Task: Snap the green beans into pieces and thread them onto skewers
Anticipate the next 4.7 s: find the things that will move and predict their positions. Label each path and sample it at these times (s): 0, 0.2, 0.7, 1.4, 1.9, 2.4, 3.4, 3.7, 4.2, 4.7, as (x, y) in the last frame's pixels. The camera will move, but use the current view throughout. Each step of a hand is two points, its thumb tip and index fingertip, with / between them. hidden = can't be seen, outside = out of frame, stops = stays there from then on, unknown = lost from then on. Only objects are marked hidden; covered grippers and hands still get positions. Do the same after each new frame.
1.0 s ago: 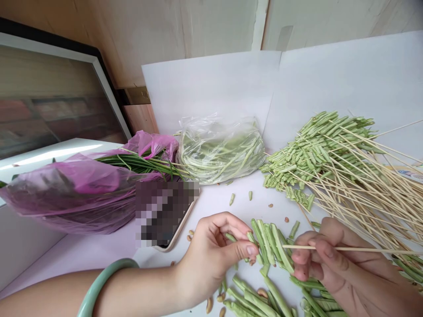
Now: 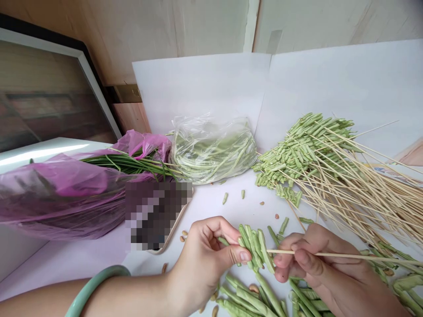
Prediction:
bamboo skewer with green bean pieces: (278, 252) (278, 251) (278, 229) (279, 229) (279, 229) (280, 227) (278, 233) (278, 236) (276, 245) (276, 252)
short green bean piece: (224, 241) (225, 241) (223, 224) (233, 224) (233, 223) (236, 223) (240, 233) (241, 237) (242, 244) (241, 251)
left hand: (267, 255)/(239, 246) (267, 257)/(240, 247) (255, 229)/(245, 221) (245, 224)/(240, 211) (249, 231)/(225, 213) (249, 225)/(236, 210) (252, 232)/(238, 222) (255, 239)/(235, 228) (263, 261)/(234, 237) (263, 270)/(235, 243)
right hand: (295, 248)/(303, 271) (292, 248)/(304, 272) (288, 222)/(295, 233) (289, 222)/(295, 232) (287, 221)/(296, 232) (288, 220)/(295, 229) (290, 226)/(296, 239) (289, 229)/(296, 241) (287, 234)/(304, 258) (286, 240)/(303, 265)

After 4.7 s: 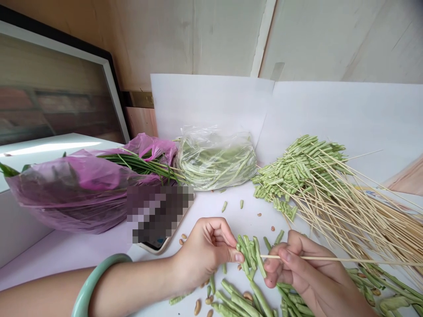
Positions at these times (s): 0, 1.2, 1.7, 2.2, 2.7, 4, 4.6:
left hand: (259, 271)/(233, 247) (254, 262)/(234, 242) (208, 210)/(203, 206) (197, 194)/(183, 199) (199, 185)/(185, 196) (200, 181)/(186, 197) (199, 176)/(189, 193)
right hand: (280, 246)/(294, 271) (280, 252)/(283, 265) (277, 249)/(281, 267) (277, 251)/(281, 268) (276, 248)/(280, 265) (276, 250)/(281, 269) (277, 251)/(281, 269)

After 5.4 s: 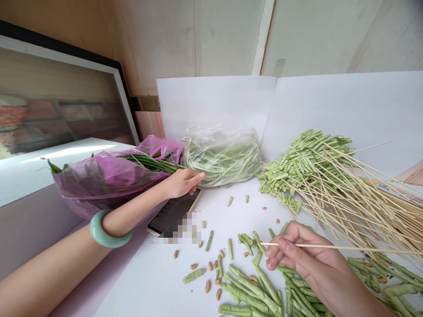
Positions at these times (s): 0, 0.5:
left hand: (207, 173)/(199, 188) (218, 186)/(208, 197)

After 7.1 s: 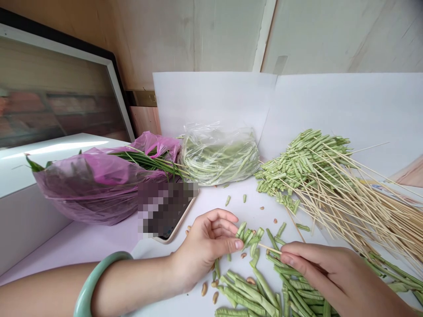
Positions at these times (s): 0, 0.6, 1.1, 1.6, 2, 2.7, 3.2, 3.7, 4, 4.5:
bamboo skewer with green bean pieces: (263, 246) (262, 248) (260, 251) (259, 255) (257, 257) (257, 257) (258, 258) (259, 259) (258, 254) (260, 245)
left hand: (253, 247)/(238, 225) (253, 246)/(241, 232) (254, 250)/(240, 234) (255, 255)/(240, 242) (255, 265)/(240, 246) (257, 268)/(238, 248) (258, 266)/(238, 249) (260, 270)/(239, 251) (258, 257)/(239, 243) (247, 234)/(235, 228)

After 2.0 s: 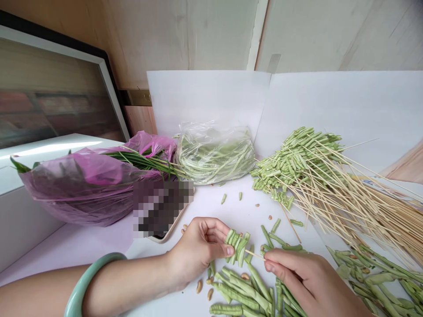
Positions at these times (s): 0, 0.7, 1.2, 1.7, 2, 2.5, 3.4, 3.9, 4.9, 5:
bamboo skewer with green bean pieces: (251, 253) (251, 253) (251, 254) (252, 255) (251, 250) (254, 241) stops
left hand: (248, 261)/(234, 243) (250, 263)/(232, 245) (250, 262)/(232, 246) (252, 266)/(233, 248) (251, 253)/(233, 240) (240, 230)/(229, 226) (239, 228)/(231, 228) (239, 232)/(228, 237) (230, 236)/(237, 240) (231, 236)/(237, 239)
right hand: (271, 258)/(262, 270) (270, 260)/(266, 277) (268, 259)/(269, 280) unknown

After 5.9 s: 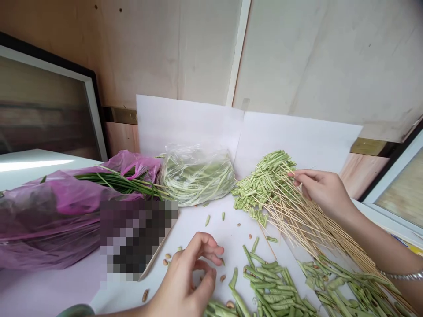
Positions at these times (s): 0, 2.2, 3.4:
left hand: (215, 274)/(217, 255) (172, 205)/(172, 200) (170, 199)/(168, 193)

